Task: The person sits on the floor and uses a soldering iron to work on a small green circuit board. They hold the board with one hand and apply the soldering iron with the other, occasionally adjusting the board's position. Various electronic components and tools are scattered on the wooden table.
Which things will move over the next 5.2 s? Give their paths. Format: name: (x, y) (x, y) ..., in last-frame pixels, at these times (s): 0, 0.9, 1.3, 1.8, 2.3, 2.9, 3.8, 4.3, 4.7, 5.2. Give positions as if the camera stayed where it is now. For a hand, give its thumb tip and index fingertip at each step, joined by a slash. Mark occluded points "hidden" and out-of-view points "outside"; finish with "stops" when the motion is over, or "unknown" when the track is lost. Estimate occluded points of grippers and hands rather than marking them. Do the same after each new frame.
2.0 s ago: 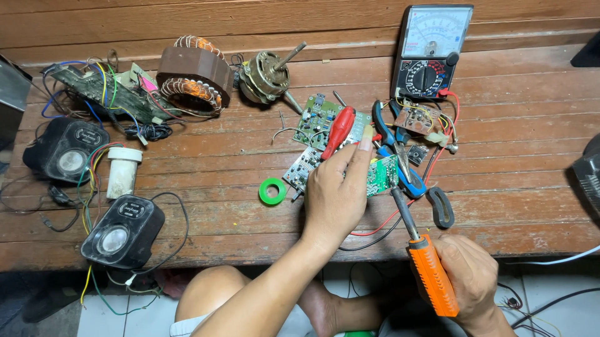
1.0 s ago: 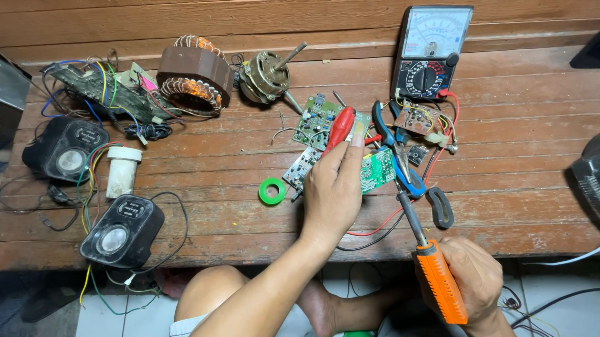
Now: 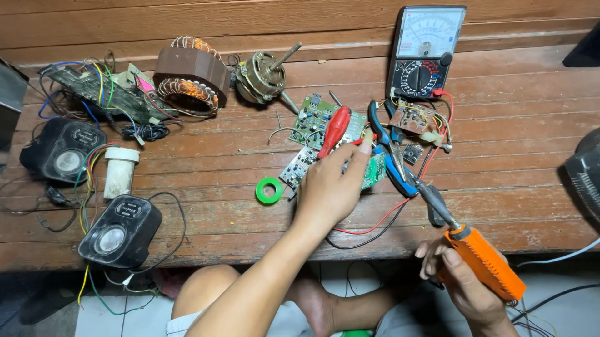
orange soldering iron: (472, 248) (444, 215) (374, 199) (322, 209) (331, 225) (330, 217) (343, 238) (344, 236) (346, 235) (340, 239)
small green circuit board: (371, 171) (378, 200) (355, 198) stops
black multimeter probe: hidden hidden (347, 175) (347, 175) (347, 175) (347, 175) (524, 184) (460, 205) (452, 201) (452, 195)
left hand: (368, 141)/(364, 169) (386, 178)/(379, 172) (400, 203)/(391, 207) (332, 192)/(328, 211) (337, 209)/(341, 215) (333, 192)/(334, 214) (361, 228)/(343, 241) (363, 231)/(350, 235) (365, 233)/(353, 229) (359, 225)/(339, 247)
right hand: (446, 251)/(435, 252) (426, 252)/(443, 222) (380, 232)/(386, 194) (468, 225)/(473, 208) (426, 177)/(422, 168) (370, 164)/(372, 160) (553, 163)/(551, 158) (445, 199)/(455, 190) (435, 193)/(444, 186) (439, 188)/(448, 180)

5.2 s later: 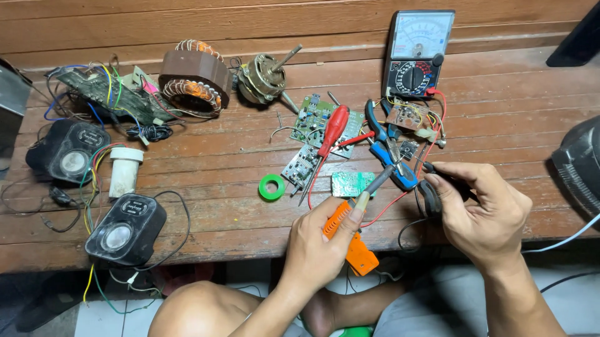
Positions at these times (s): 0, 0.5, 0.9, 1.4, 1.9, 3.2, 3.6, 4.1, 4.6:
orange soldering iron: (342, 225) (350, 240) (350, 244) (352, 243) (349, 223) (353, 226) (353, 219) (372, 214) (371, 210)
black multimeter probe: (445, 177) (442, 179) (432, 177) (443, 173) (454, 185) (475, 187) (496, 191) (502, 189) (495, 187)
left hand: (359, 210)/(341, 233) (351, 203)/(358, 234) (347, 202)/(359, 237) (350, 202)/(361, 238) (371, 215)/(352, 212) (377, 221)/(366, 215) (368, 207)/(363, 211) (369, 216)/(366, 194) (368, 209)/(371, 197)
right hand: (433, 174)/(441, 167) (425, 176)/(435, 170) (418, 175)/(423, 169) (427, 167)/(435, 157) (442, 180)/(446, 177) (468, 183)/(472, 180) (479, 181)/(485, 178) (489, 180)/(497, 179) (485, 185)/(489, 185)

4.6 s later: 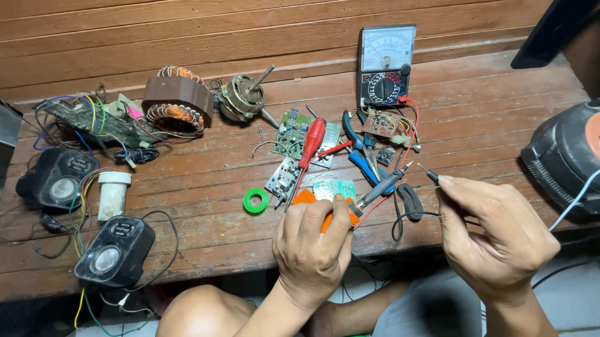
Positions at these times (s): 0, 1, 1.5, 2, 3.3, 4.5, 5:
orange soldering iron: (342, 213) (344, 212) (309, 204) (312, 206) (333, 206) (351, 199) (408, 186)
black multimeter probe: (442, 183) (443, 174) (460, 171) (462, 175) (446, 128) (431, 156) (431, 156)
left hand: (339, 213)/(341, 201) (340, 219)/(339, 195) (329, 193)/(313, 203) (329, 197)/(315, 207) (342, 189)/(337, 201) (348, 185)/(349, 190) (342, 179)/(353, 188)
right hand: (442, 182)/(444, 182) (446, 174)/(444, 171) (454, 167)/(456, 162) (455, 172)/(457, 162) (444, 133)/(447, 120) (366, 225)/(367, 193) (430, 250)/(410, 189)

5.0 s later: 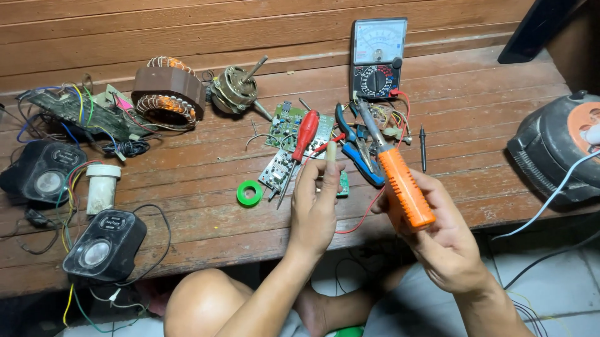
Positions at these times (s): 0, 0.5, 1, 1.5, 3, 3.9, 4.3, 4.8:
orange soldering iron: (396, 170) (440, 193) (450, 177) (446, 173) (449, 171) (439, 179) stops
small green circuit board: (336, 183) (327, 184) (323, 182) (321, 181) stops
left hand: (331, 165)/(342, 175) (343, 200)/(329, 167) (327, 200)/(314, 163) (323, 197)/(309, 171) (327, 200)/(314, 173) (316, 193)/(304, 166) (319, 195)/(298, 166) (319, 189)/(299, 164)
right hand: (417, 230)/(398, 174) (416, 202)/(415, 197) (445, 178)/(427, 190) (441, 176)/(423, 187) (436, 168)/(423, 181) (429, 187)/(415, 190) (426, 187)/(413, 193) (430, 187)/(416, 189)

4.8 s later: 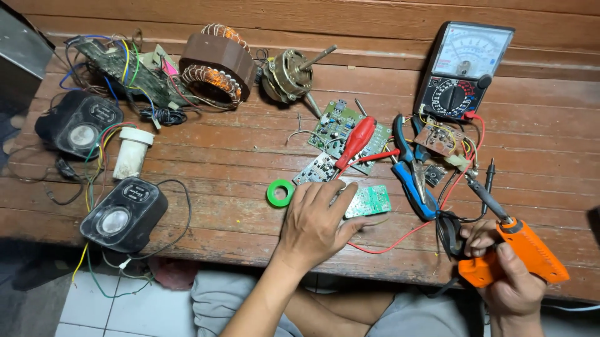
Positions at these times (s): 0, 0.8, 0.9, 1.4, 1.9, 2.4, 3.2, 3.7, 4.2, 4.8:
orange soldering iron: (517, 243) (519, 242) (516, 242) (514, 242) (513, 241) (512, 238) (505, 282) (434, 283) (427, 278) (437, 277)
left hand: (369, 219)/(354, 186) (321, 190)/(311, 179) (332, 200)/(322, 189) (306, 200)/(289, 174) (317, 207)/(315, 184) (314, 201)/(310, 199) (345, 218)/(331, 186) (351, 220)/(347, 201) (349, 213)/(344, 211) (366, 219)/(364, 215)
right hand: (504, 250)/(483, 246) (504, 244)/(484, 242) (500, 245)/(482, 244) (500, 244)/(481, 239) (498, 243)/(480, 239) (497, 240)/(480, 235) (472, 277)/(473, 261) (410, 282)/(420, 270) (408, 275)/(414, 273) (419, 279)/(425, 282)

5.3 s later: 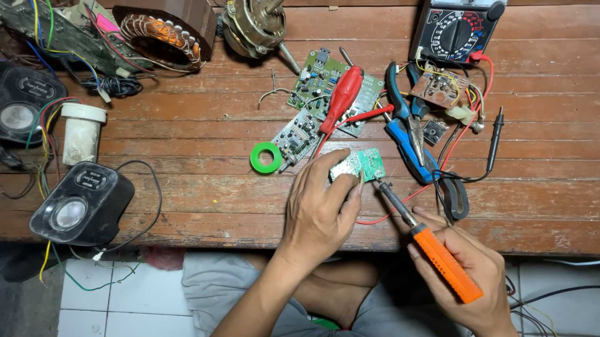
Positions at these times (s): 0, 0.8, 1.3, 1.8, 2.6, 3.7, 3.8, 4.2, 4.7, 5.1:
right hand: (414, 251)/(416, 248) (408, 248)/(411, 244) (410, 250)/(412, 247) (411, 251)/(413, 250) (409, 249)/(411, 248) (409, 245)/(413, 244) (408, 244)/(413, 246) (409, 246)/(413, 245) (415, 246)/(414, 241) (409, 249)/(408, 235)

